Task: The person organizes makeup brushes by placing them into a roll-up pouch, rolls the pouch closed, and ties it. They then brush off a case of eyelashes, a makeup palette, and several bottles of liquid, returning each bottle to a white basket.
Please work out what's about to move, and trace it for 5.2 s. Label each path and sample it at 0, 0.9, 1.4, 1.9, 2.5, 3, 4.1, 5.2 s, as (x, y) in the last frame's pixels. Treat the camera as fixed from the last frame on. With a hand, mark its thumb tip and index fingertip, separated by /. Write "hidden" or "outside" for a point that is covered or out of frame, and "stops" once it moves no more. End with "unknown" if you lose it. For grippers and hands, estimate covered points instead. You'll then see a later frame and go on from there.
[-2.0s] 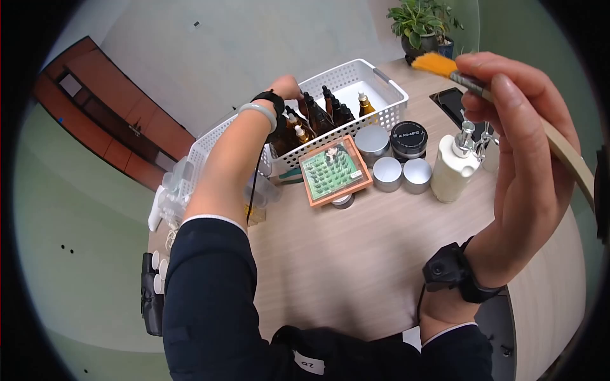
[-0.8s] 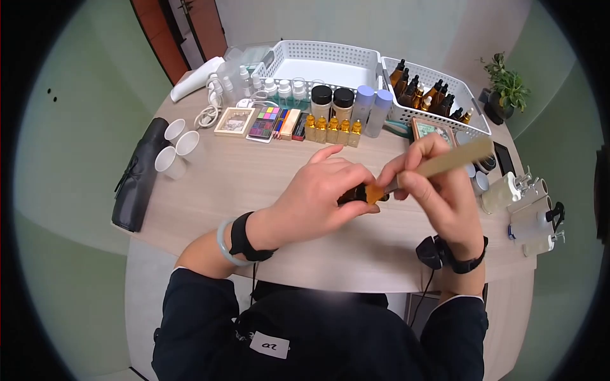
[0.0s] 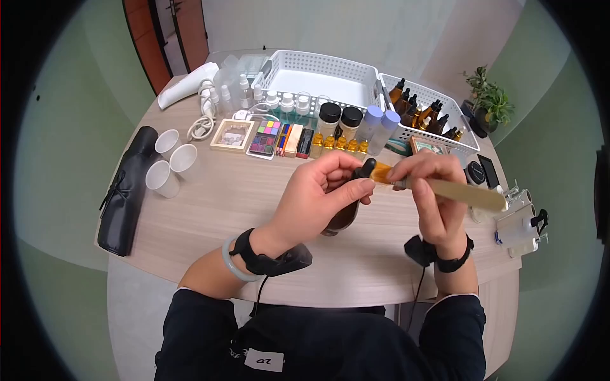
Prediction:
wooden-handled brush with orange bristles: (437, 188) (414, 181) (415, 204) (388, 198) (394, 210) (380, 209) (424, 240) (563, 202)
amber gourd-shaped dropper bottle: (347, 203) (349, 191) (339, 177) (340, 178) (338, 172) (343, 176) (368, 178) (431, 101)
left hand: (367, 187)/(366, 172) (337, 143)/(367, 155) (319, 136)/(344, 149) (326, 144)/(349, 156) (324, 144)/(347, 151) (334, 147)/(349, 155) (356, 145)/(374, 154) (437, 97)/(434, 93)
right hand: (425, 179)/(425, 168) (398, 188)/(387, 185) (385, 210)/(383, 200) (370, 188)/(372, 180) (366, 209)/(366, 200) (361, 207)/(355, 198) (414, 237)/(418, 229) (569, 213)/(567, 197)

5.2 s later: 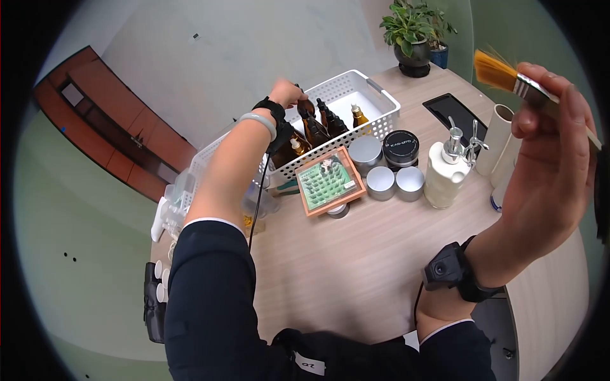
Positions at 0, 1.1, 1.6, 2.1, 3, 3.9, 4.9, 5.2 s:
wooden-handled brush with orange bristles: (543, 100) (550, 108) (551, 121) (550, 152) (182, 275) (165, 293) (184, 301) (181, 289)
amber gourd-shaped dropper bottle: (315, 130) (315, 130) (321, 136) (262, 119) (167, 296) (171, 288) (186, 280) (182, 284)
left hand: (306, 97)/(301, 96) (335, 128)/(340, 114) (333, 134)/(334, 123) (250, 110)/(246, 107) (189, 298)/(179, 287) (161, 259)/(175, 256) (184, 257)/(195, 259) (178, 259)/(193, 262)
right hand: (579, 117)/(546, 74) (586, 127)/(554, 80) (577, 120)/(545, 85) (548, 114)/(504, 88) (185, 289)/(191, 284) (165, 291)/(166, 287) (187, 300)/(179, 296) (183, 289)/(175, 282)

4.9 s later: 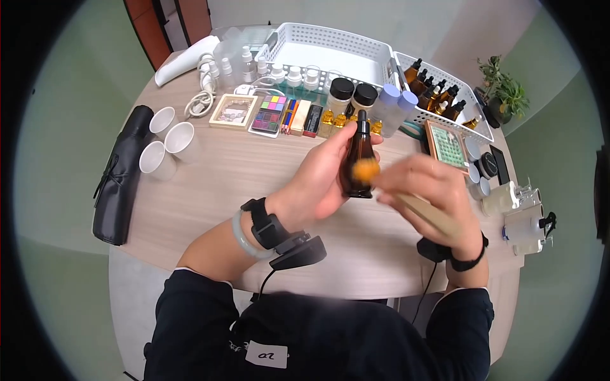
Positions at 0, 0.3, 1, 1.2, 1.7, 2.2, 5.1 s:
wooden-handled brush with orange bristles: (408, 200) (421, 181) (407, 180) (408, 186) (437, 203) (442, 231) hidden
amber gourd-shaped dropper bottle: (359, 162) (365, 166) (365, 163) (369, 167) (369, 162) (372, 168) hidden
left hand: (356, 125)/(374, 139) (366, 124)/(382, 143) (357, 124)/(380, 138) (364, 135)/(379, 146) (357, 122)/(377, 143) (359, 130)/(385, 155) (467, 93)/(465, 85)
right hand: (389, 199)/(386, 188) (399, 178)/(401, 163) (388, 175)/(387, 160) (389, 184)/(386, 166) (412, 202)/(413, 197) (420, 221)/(423, 211) unknown

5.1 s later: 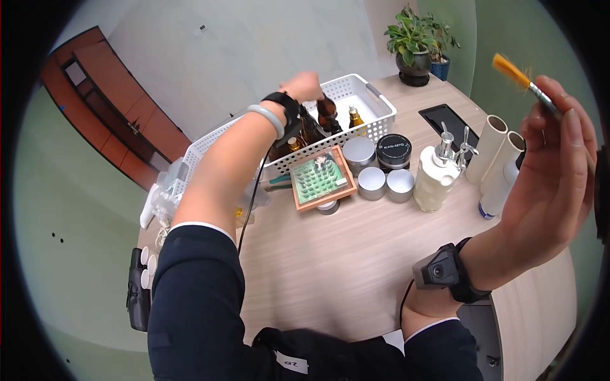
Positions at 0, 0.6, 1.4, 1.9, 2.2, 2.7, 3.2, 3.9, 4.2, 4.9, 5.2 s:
wooden-handled brush with orange bristles: hidden (380, 226) (169, 259) (152, 275) (147, 241) (165, 279) (167, 289) (161, 274) (164, 272) (172, 276) (184, 283)
amber gourd-shaped dropper bottle: (325, 106) (223, 234) (179, 285) (174, 292) (171, 281) (189, 272) (188, 268) (191, 269) (189, 265) (198, 259) (198, 256)
left hand: (317, 98)/(313, 91) (220, 218)/(217, 205) (185, 290)/(179, 276) (167, 278)/(173, 271) (157, 257)/(169, 257) (173, 246)/(185, 252) (172, 244)/(187, 249) (175, 245)/(189, 251) (175, 244)/(186, 248) (182, 242)/(196, 245) (182, 241)/(197, 244)

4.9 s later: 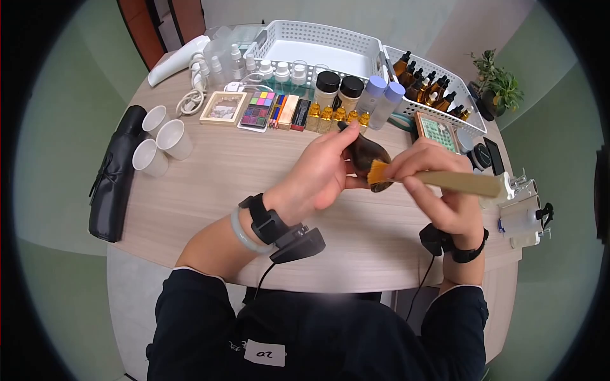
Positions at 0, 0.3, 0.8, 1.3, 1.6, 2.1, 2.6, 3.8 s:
wooden-handled brush with orange bristles: (434, 179) (436, 193) (462, 194) (567, 194) (577, 213) (575, 211) (571, 208) (576, 214)
amber gourd-shaped dropper bottle: (368, 157) (369, 154) (374, 171) (457, 135) (492, 94) (465, 98) (442, 101) hidden
left hand: (353, 124)/(371, 138) (343, 121)/(377, 139) (360, 130)/(381, 151) (471, 121)/(462, 115) (504, 87)/(495, 85) (472, 96)/(467, 89) (447, 96)/(444, 89) (457, 69)/(452, 59)
right hand: (408, 180)/(406, 176) (410, 196)/(405, 197) (437, 186)/(436, 180) (562, 183)/(559, 173) (578, 205)/(575, 195) stops

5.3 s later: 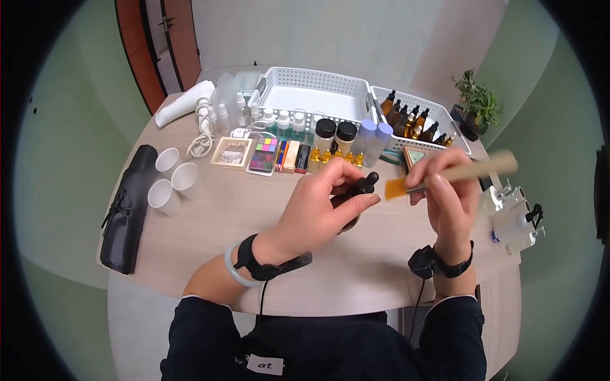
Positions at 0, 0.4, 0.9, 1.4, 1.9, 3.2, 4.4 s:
wooden-handled brush with orange bristles: (450, 176) (426, 170) (394, 194) (392, 169) (375, 198) (372, 166) (377, 225)
amber gourd-shaped dropper bottle: (351, 200) (340, 203) (332, 180) (337, 186) (337, 185) (338, 178) (341, 175)
left hand: (372, 203)/(363, 183) (356, 175)/(363, 174) (314, 135)/(346, 142) (320, 140)/(349, 153) (326, 143)/(347, 159) (328, 152)/(343, 156) (318, 147)/(344, 159)
right hand: (419, 182)/(415, 176) (402, 172)/(395, 170) (362, 199)/(361, 198) (358, 177)/(354, 171) (349, 199)/(346, 192) (349, 175)/(348, 172) (363, 216)/(357, 210)

